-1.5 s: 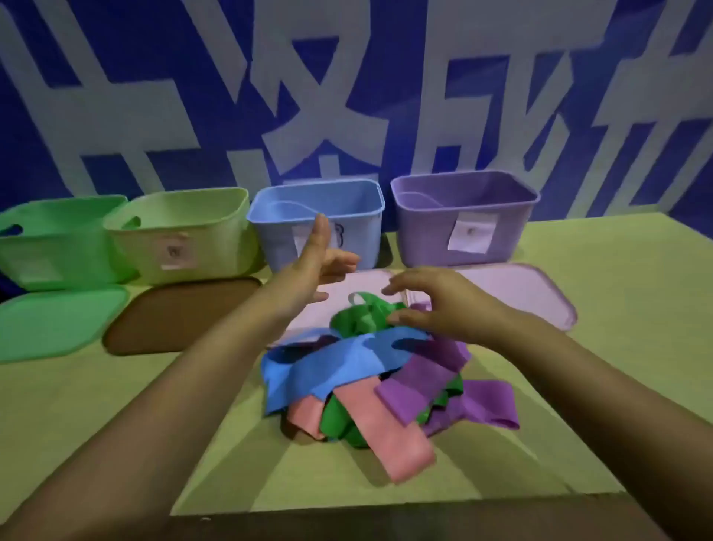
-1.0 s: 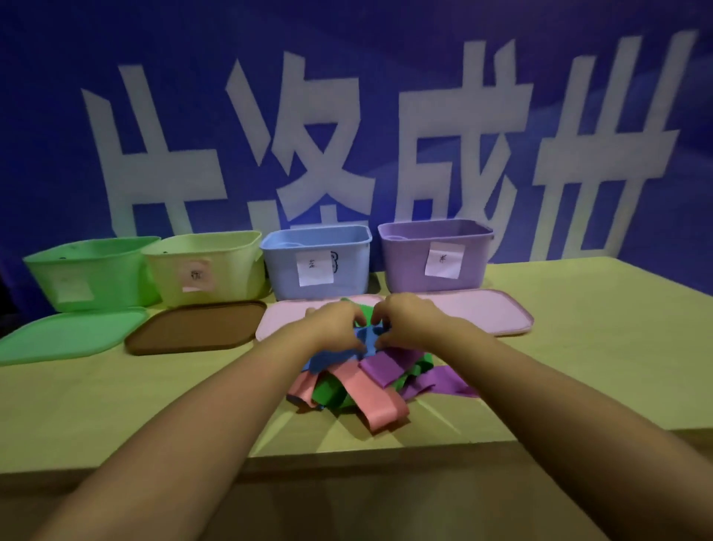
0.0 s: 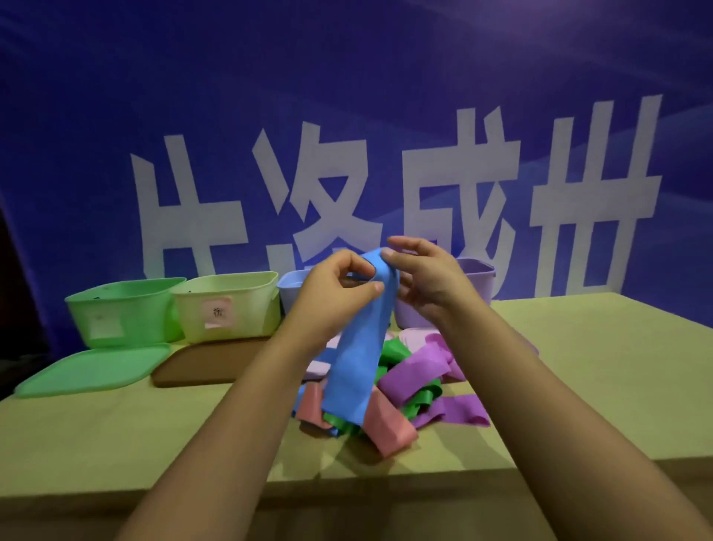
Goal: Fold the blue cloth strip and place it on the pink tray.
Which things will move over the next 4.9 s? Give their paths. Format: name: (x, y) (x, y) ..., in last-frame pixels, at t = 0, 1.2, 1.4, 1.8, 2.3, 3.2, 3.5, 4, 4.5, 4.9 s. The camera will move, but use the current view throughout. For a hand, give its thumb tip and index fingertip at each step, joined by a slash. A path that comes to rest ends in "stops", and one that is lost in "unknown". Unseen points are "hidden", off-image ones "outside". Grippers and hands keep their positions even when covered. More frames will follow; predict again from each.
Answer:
blue cloth strip: (362, 329) (286, 384) (261, 376) (240, 402) (264, 399) (282, 404) (302, 395) (312, 445) (346, 460) (349, 449)
blue cloth strip: (321, 359) (321, 359) (321, 359) (321, 359) (324, 364) (340, 206) (362, 364) (344, 426) (362, 459) (365, 459)
left hand: (381, 283)/(374, 278) (266, 272)/(283, 274) (238, 259)/(249, 267) (221, 289)/(208, 259) (237, 306)/(249, 280) (269, 304)/(281, 276) (290, 298)/(275, 252) (321, 329)/(336, 314) (326, 357)/(349, 341) (342, 361)/(354, 352)
right hand: (381, 251)/(383, 241) (295, 475)/(296, 472) (283, 475)/(285, 480) (287, 485)/(308, 491) (334, 378)/(331, 368) (371, 160)/(366, 157) (366, 191)/(362, 201) (350, 327)/(340, 339) (361, 344)/(358, 362) (363, 350)/(362, 370)

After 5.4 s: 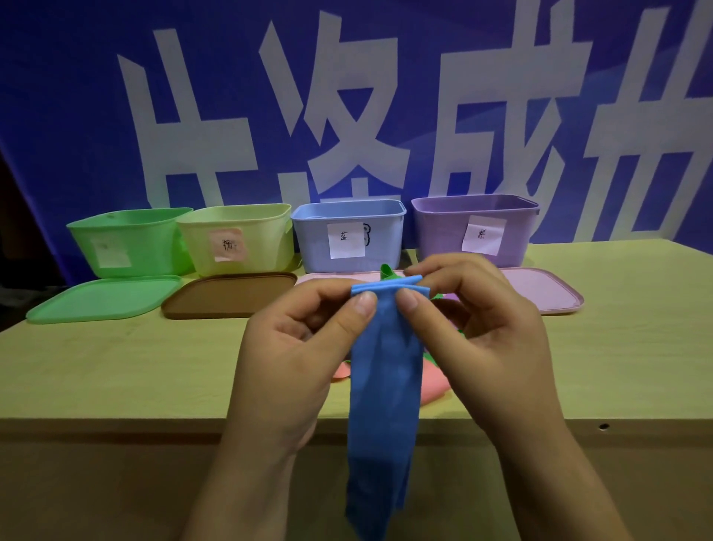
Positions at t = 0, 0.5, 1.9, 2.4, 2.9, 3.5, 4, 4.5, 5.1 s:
blue cloth strip: (385, 404) (392, 415) (335, 377) (275, 368) (249, 371) (197, 391) (214, 402) (235, 401) (270, 412)
blue cloth strip: (385, 404) (391, 414) (336, 379) (271, 371) (243, 374) (187, 393) (204, 404) (233, 402) (264, 413)
blue cloth strip: (293, 346) (293, 346) (293, 346) (293, 346) (293, 346) (287, 334) (284, 327) (281, 244) (255, 208)
left hand: (382, 309)/(382, 286) (387, 314)/(380, 272) (313, 268)/(313, 244) (251, 258)/(254, 238) (191, 228)/(191, 213) (174, 277)/(168, 253) (185, 310)/(196, 289) (229, 294)/(241, 281) (215, 260)/(285, 297)
right hand: (406, 292)/(403, 294) (400, 306)/(408, 309) (319, 414)/(336, 412) (295, 409)/(291, 433) (277, 450)/(300, 461) (270, 343)/(264, 334) (287, 314)/(301, 306) (291, 194)/(303, 200) (249, 138)/(267, 134)

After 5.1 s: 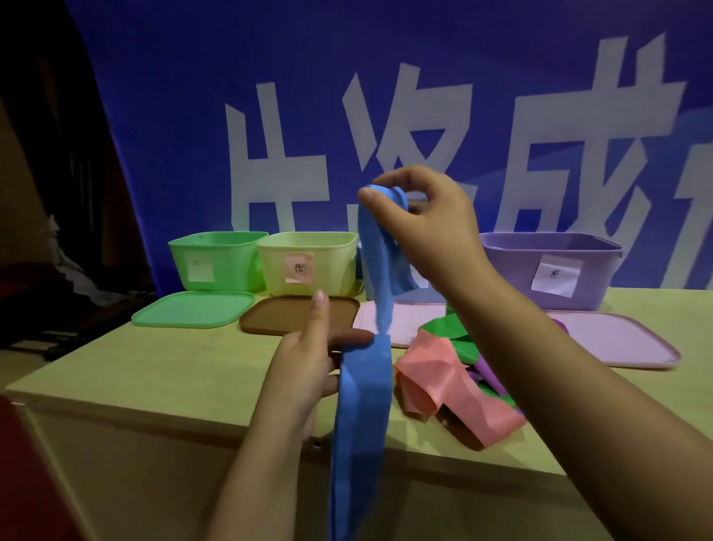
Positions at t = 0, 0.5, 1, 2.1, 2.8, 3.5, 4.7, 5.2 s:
blue cloth strip: (360, 435) (395, 429) (395, 511) (441, 455) (434, 458) (405, 464) (377, 338) (392, 319)
blue cloth strip: (362, 435) (395, 429) (397, 511) (441, 455) (434, 458) (405, 464) (377, 338) (392, 319)
blue cloth strip: (381, 251) (412, 359) (434, 437) (450, 456) (445, 457) (415, 467) (381, 338) (397, 317)
left hand: (321, 289)/(374, 326) (332, 296)/(354, 306) (410, 360)/(411, 382) (392, 336)/(408, 308) (399, 355)/(412, 334) (387, 341)/(381, 296) (352, 184)/(351, 171) (363, 160)/(366, 147)
right hand: (360, 185)/(373, 182) (393, 393)/(387, 343) (402, 276)/(385, 295) (426, 328)/(427, 323) (406, 342)/(409, 339) (378, 385)/(373, 364) (385, 401)/(399, 391) (393, 390)/(391, 391)

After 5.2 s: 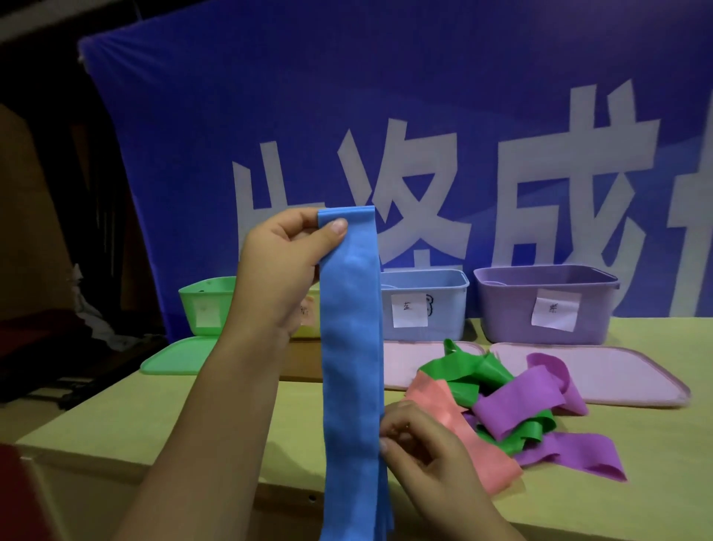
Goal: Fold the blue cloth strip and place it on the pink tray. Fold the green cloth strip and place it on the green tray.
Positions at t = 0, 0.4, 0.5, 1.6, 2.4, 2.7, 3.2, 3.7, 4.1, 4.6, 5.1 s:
blue cloth strip: (353, 379) (367, 371) (367, 362) (414, 324) (421, 347) (415, 360) stops
blue cloth strip: (353, 379) (367, 371) (367, 362) (414, 324) (421, 347) (415, 360) stops
blue cloth strip: (353, 379) (367, 371) (367, 362) (414, 324) (421, 347) (415, 360) stops
green cloth strip: (468, 369) (468, 369) (468, 369) (468, 369) (468, 369) (473, 368) (480, 299) (468, 340) (456, 374) (440, 432) (459, 493)
left hand: (339, 223)/(341, 211) (335, 214)/(336, 208) (331, 215)/(332, 211) (338, 337)/(340, 327) (351, 338)/(357, 340) (432, 334)/(427, 326) (454, 309)/(456, 306) (429, 262)/(472, 297) (424, 289)/(449, 297) (443, 356)/(432, 334) (449, 408)/(442, 403)
right hand: (378, 442)/(375, 443) (383, 408)/(397, 397) (389, 399)/(374, 385) (480, 322)/(490, 314) (481, 332)/(494, 331) (486, 362)/(494, 358) (495, 257)/(482, 250) (460, 267)/(453, 259) (465, 351)/(453, 338) (488, 424)/(466, 431) (434, 405)/(429, 401)

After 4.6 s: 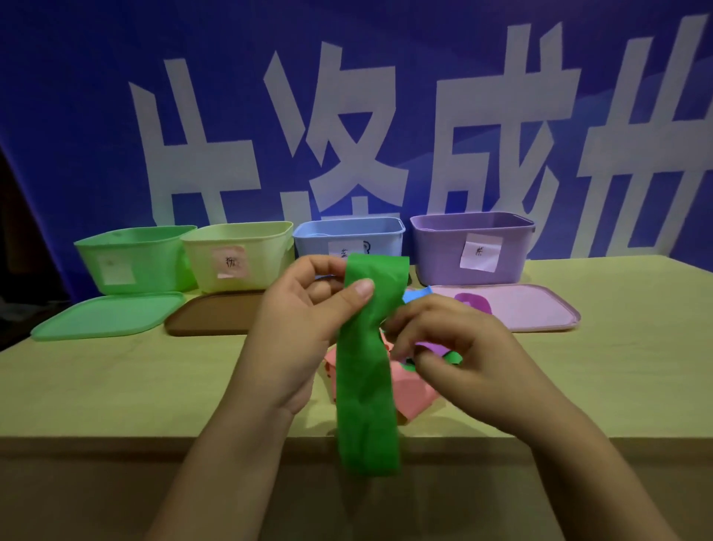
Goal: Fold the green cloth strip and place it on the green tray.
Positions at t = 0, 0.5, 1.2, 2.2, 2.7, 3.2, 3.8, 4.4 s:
green cloth strip: (365, 363) (382, 416) (301, 380) (311, 394) (316, 403) (316, 469) (305, 445) (320, 467)
green cloth strip: (393, 311) (393, 311) (393, 311) (397, 311) (374, 257) (329, 358) (345, 392) (353, 390)
left hand: (371, 288)/(361, 268) (376, 339)/(369, 335) (273, 227)/(267, 203) (280, 300)/(305, 287) (281, 267)/(313, 287) (271, 242)/(332, 269) (350, 326)/(353, 317) (371, 353)/(369, 356)
right hand: (415, 353)/(393, 361) (362, 339)/(357, 335) (304, 475)/(304, 467) (397, 287)/(400, 284) (390, 197)/(380, 189) (347, 263)/(327, 243) (392, 274)/(372, 306) (390, 297)/(389, 281)

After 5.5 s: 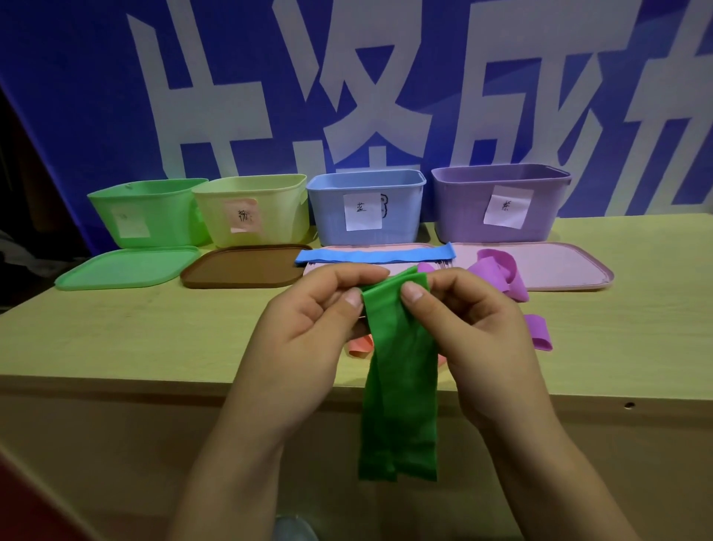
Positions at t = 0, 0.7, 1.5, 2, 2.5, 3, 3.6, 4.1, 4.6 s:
green cloth strip: (390, 379) (382, 386) (344, 350) (346, 379) (357, 353) (354, 356) (342, 356) (377, 391) (385, 380)
green cloth strip: (405, 374) (382, 386) (344, 350) (339, 379) (357, 353) (354, 356) (342, 356) (377, 391) (385, 380)
left hand: (358, 291)/(394, 277) (370, 295)/(386, 275) (332, 219)/(341, 190) (334, 218)/(338, 183) (336, 201)/(342, 171) (328, 202)/(346, 178) (318, 231)/(332, 210) (375, 280)/(399, 269) (365, 290)/(406, 274)
right hand: (410, 292)/(402, 299) (386, 302)/(414, 308) (391, 378)/(398, 377) (372, 395)/(405, 377) (388, 353)/(370, 372) (376, 369)/(391, 385) (362, 428)/(343, 419) (482, 309)/(473, 295) (474, 279)/(477, 276)

